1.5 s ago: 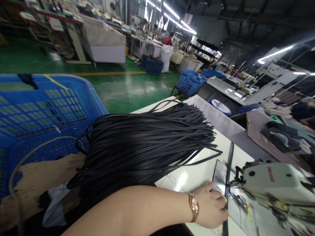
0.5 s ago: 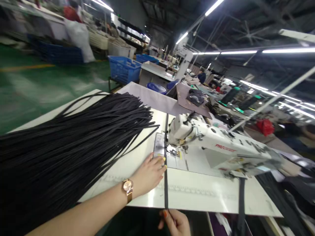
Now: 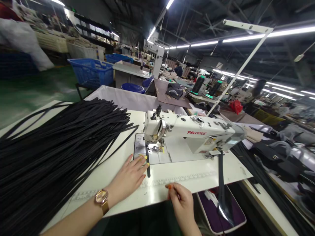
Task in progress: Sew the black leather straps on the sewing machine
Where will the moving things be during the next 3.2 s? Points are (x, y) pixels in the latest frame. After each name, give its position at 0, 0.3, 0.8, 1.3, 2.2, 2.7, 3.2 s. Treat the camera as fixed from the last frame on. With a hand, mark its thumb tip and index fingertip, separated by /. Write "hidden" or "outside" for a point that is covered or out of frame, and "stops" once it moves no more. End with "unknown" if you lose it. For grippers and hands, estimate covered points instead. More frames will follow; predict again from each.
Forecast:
black leather strap: (147, 156) (147, 152) hidden hidden hidden hidden (125, 136)
left hand: (145, 174)/(150, 165) (146, 173)/(149, 164) (146, 165)/(149, 157) (145, 142)/(148, 143) (148, 141)/(147, 140) unknown
right hand: (170, 187)/(165, 191) (171, 177)/(167, 177) (171, 178)/(166, 178) stops

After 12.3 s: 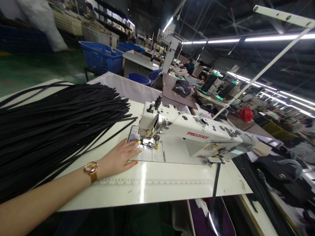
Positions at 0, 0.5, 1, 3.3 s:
black leather strap: hidden (142, 184) (138, 175) (142, 159)

